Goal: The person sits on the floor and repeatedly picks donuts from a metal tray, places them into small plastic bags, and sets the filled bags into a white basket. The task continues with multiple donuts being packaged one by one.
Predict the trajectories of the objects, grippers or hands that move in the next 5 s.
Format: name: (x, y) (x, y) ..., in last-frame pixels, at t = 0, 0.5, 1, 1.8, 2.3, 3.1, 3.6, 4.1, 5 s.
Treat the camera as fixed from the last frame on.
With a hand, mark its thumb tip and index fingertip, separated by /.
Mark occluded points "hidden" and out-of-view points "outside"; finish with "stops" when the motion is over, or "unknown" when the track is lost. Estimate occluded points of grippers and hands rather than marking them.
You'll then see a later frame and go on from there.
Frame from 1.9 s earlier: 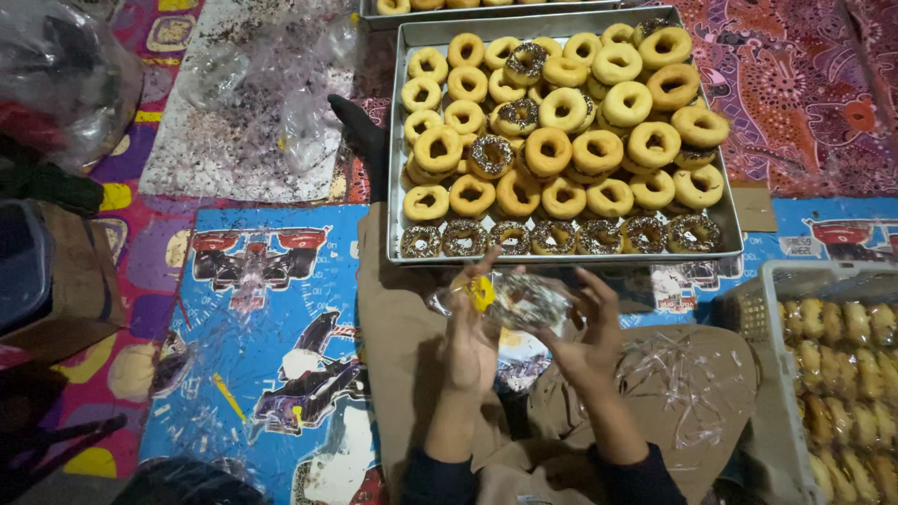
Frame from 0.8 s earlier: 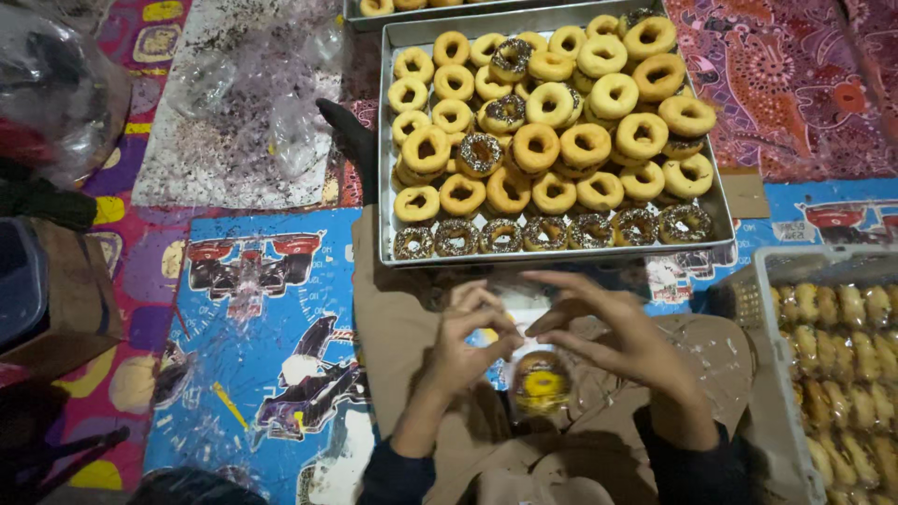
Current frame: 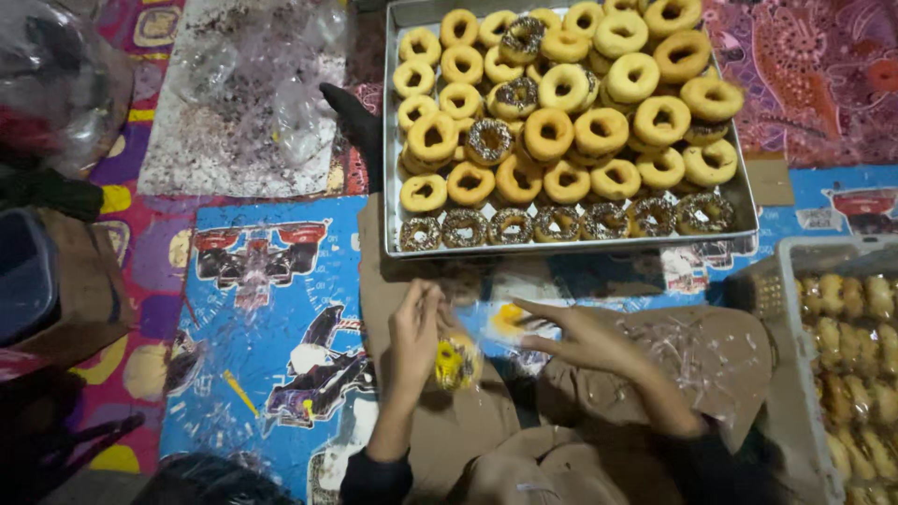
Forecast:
chocolate sprinkle donut: (453, 363) (442, 321) (458, 285) (458, 285) (458, 285) (458, 285) hidden hidden (563, 402)
clear plastic bag with yellow logo: (450, 356) (442, 328) (458, 285) (458, 285) (458, 285) (458, 285) hidden hidden (563, 402)
chocolate sprinkle donut: (549, 133) (549, 133) (549, 133) (536, 175) (444, 253) (507, 323) (431, 308) (462, 291) (564, 373)
clear plastic bag with yellow logo: hidden hidden (509, 288) (424, 238) (440, 253) (510, 330) (431, 305) (462, 291) (564, 373)
left hand: (438, 288)/(444, 291) (425, 329)/(420, 338) (505, 291)/(491, 284) (388, 240)/(407, 230) (442, 258)/(449, 226) (511, 347)/(508, 335) (410, 296)/(409, 298) (454, 274)/(442, 279) (565, 440)/(526, 339)
right hand: (537, 343)/(525, 298) (491, 314)/(487, 328) (523, 321)/(521, 312) (522, 191)/(568, 125) (495, 280)/(520, 218) (552, 346)/(554, 339) (456, 298)/(457, 297) (466, 287)/(479, 293) (562, 423)/(570, 351)

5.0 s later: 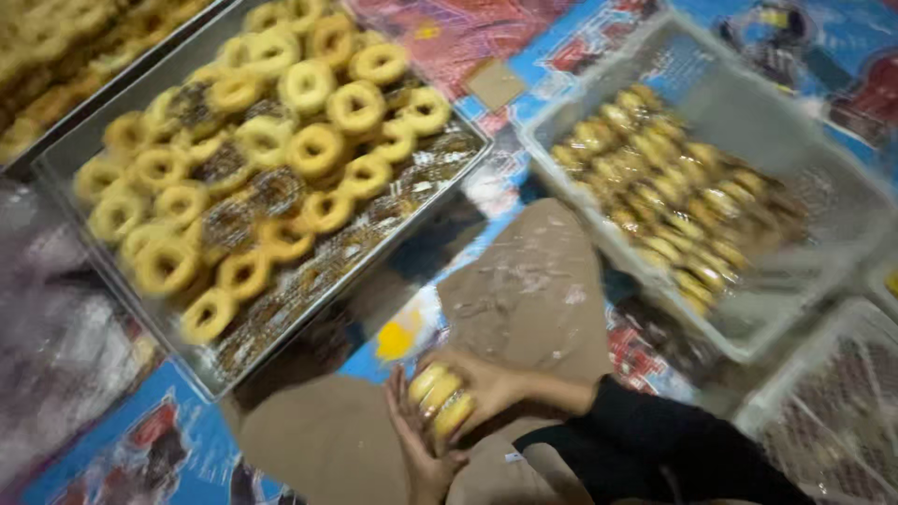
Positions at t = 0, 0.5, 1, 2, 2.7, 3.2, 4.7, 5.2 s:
chocolate sprinkle donut: (316, 150) (316, 150) (316, 150) (316, 150) (317, 150) (285, 367) (291, 419) (303, 399)
clear plastic bag with yellow logo: hidden hidden hidden (388, 344) (242, 374) (279, 370) (297, 422) (306, 401)
left hand: (460, 457)/(384, 387) (424, 382)/(393, 346) (412, 391)/(393, 373) (383, 350)/(371, 347) (188, 410)/(209, 382) (231, 405)/(234, 358) (283, 454)/(280, 463) (330, 367)/(327, 373)
right hand: (461, 430)/(428, 363) (734, 229)/(760, 193) (656, 221)/(663, 193) (403, 339)/(394, 334) (299, 190)/(289, 137) (310, 405)/(273, 348) (336, 408)/(344, 411) (383, 327)/(372, 314)

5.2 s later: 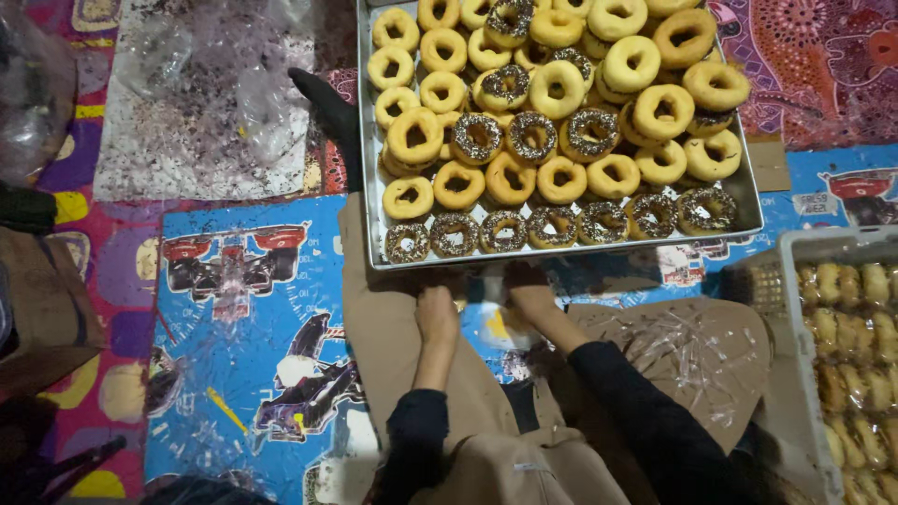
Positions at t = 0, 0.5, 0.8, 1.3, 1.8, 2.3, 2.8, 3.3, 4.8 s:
chocolate sprinkle donut: (434, 302) (453, 295) (453, 295) (453, 295) (453, 295) (453, 295) (453, 295) (453, 295) hidden
clear plastic bag with yellow logo: (436, 305) (453, 295) (453, 295) (453, 295) (453, 295) (453, 295) (453, 295) (453, 295) hidden
chocolate sprinkle donut: (662, 111) (662, 111) (683, 103) (585, 274) (472, 299) (575, 412) (499, 412) (438, 427) (446, 298)
clear plastic bag with yellow logo: (508, 311) (596, 282) (430, 268) (459, 253) (461, 293) (575, 415) (500, 417) (440, 431) (446, 298)
left hand: (455, 292)/(447, 295) (542, 325)/(521, 292) (399, 261)/(418, 256) (421, 244)/(441, 230) (464, 293)/(428, 234) (530, 370)/(525, 360) (479, 376)/(480, 368) (405, 388)/(404, 380) (580, 366)/(574, 322)
right hand: (511, 292)/(510, 276) (544, 347)/(543, 303) (626, 119)/(671, 74) (592, 290)/(629, 250) (540, 324)/(580, 264) (585, 371)/(571, 325) (618, 314)/(608, 292) (461, 383)/(460, 391) (542, 368)/(534, 338)

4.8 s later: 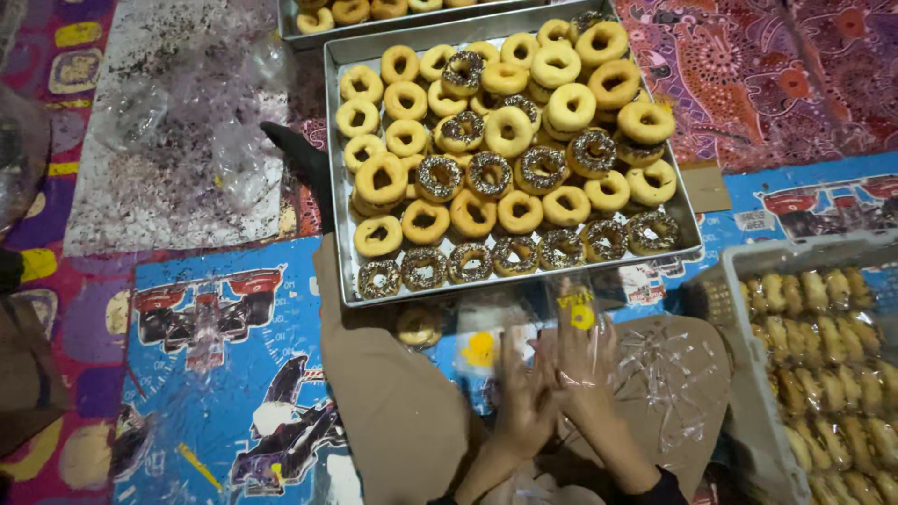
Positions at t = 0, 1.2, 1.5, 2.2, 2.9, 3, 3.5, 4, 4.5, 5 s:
chocolate sprinkle donut: (488, 174) (380, 300) (425, 359) (503, 431) (403, 377) (387, 375) (410, 335) stops
clear plastic bag with yellow logo: (579, 316) (370, 336) (430, 395) (499, 486) (400, 378) (386, 380) (409, 335) stops
chocolate sprinkle donut: (439, 177) (439, 177) (439, 177) (439, 177) (439, 177) (439, 177) (439, 177) (439, 177) (434, 192) (398, 317)
clear plastic bag with yellow logo: hidden hidden hidden hidden hidden hidden (479, 339) (558, 317) (350, 312) (389, 317)
left hand: (537, 379)/(531, 339) (397, 314)/(394, 269) (427, 345)/(430, 320) (489, 452)/(484, 437) (383, 351)/(382, 352) (370, 375)/(365, 380) (403, 324)/(391, 325) (512, 379)/(507, 342) (313, 310)/(334, 292) (390, 321)/(383, 288)
right hand: (507, 388)/(498, 359) (452, 365)/(485, 279) (472, 380)/(447, 318) (521, 445)/(506, 425) (435, 362)/(433, 346) (426, 370)/(425, 375) (480, 325)/(481, 306) (499, 376)/(491, 351) (436, 226)/(457, 162) (442, 357)/(471, 287)

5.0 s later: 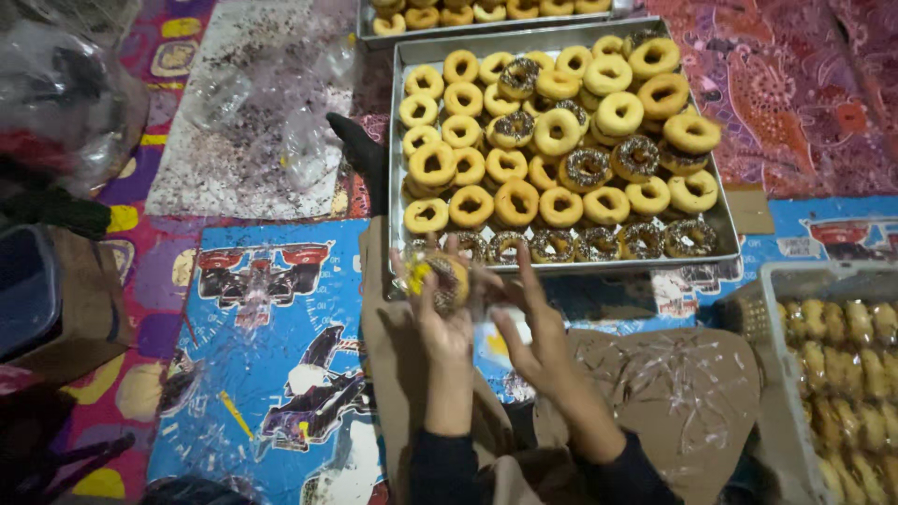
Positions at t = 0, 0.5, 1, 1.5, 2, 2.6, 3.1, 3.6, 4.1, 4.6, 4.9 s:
chocolate sprinkle donut: hidden hidden hidden hidden hidden (469, 299) (471, 305) (536, 347) (634, 409) (826, 359) (812, 365)
clear plastic bag with yellow logo: hidden hidden hidden hidden hidden (469, 299) (471, 305) (535, 348) (633, 413) (822, 358) (812, 365)
chocolate sprinkle donut: (441, 282) (520, 334) (450, 368) (427, 370) (530, 350) (587, 352) (812, 317) (802, 307) stops
clear plastic bag with yellow logo: (432, 281) (519, 333) (448, 368) (427, 375) (530, 350) (586, 352) (809, 317) (803, 305) stops
left hand: (436, 280)/(430, 253) (500, 352)/(494, 342) (437, 331)/(436, 326) (405, 372)/(399, 380) (454, 331)/(456, 308) (572, 311)/(578, 312) (479, 327)/(458, 305) (481, 317)/(460, 289) (612, 397)/(597, 330) (516, 330)/(523, 315) (501, 344)/(478, 316)
right hand: (480, 316)/(516, 252) (539, 349)/(529, 303) (613, 325)/(604, 297) (449, 370)/(450, 370) (530, 357)/(537, 327) (589, 358)/(599, 330) (821, 324)/(848, 324) (825, 334)/(839, 327) (644, 425)/(640, 380) (822, 361)/(842, 396) (561, 324)/(568, 311)

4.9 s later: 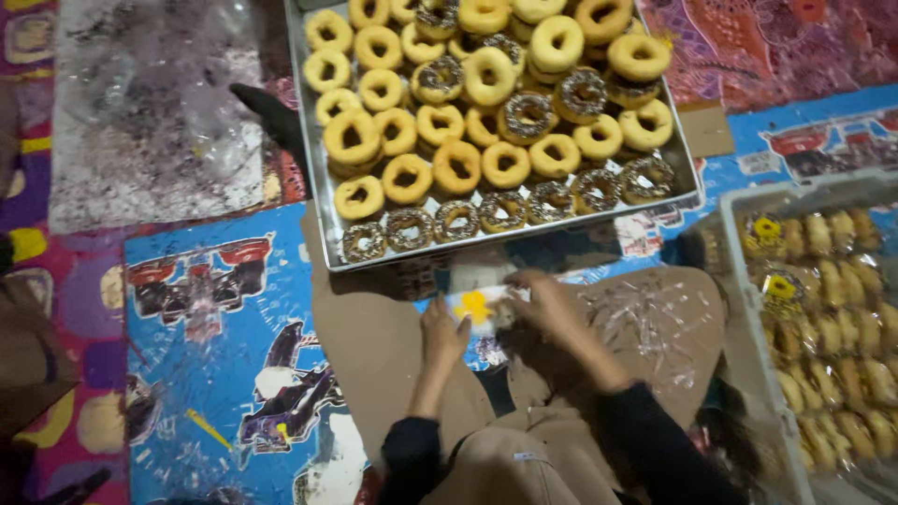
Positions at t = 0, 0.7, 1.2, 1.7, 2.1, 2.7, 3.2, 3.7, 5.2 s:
chocolate sprinkle donut: (352, 137) (352, 137) (352, 137) (390, 245) (358, 302) (462, 366) (412, 398) (386, 351) (376, 304)
clear plastic bag with yellow logo: (477, 304) (477, 310) (310, 310) (301, 297) (341, 306) (453, 381) (407, 408) (385, 356) (376, 304)
left hand: (468, 318)/(440, 294) (473, 296)/(476, 292) (275, 304)/(286, 291) (260, 299)/(279, 278) (319, 312)/(313, 275) (443, 413)/(433, 399) (385, 397)/(383, 385) (358, 354)/(352, 367) (233, 304)/(248, 285)
right hand: (523, 293)/(530, 278) (499, 323)/(486, 312) (368, 294)/(350, 260) (363, 269)/(370, 176) (382, 351)/(384, 279) (482, 374)/(459, 360) (554, 296)/(552, 279) (410, 346)/(410, 362) (330, 192)/(337, 115)

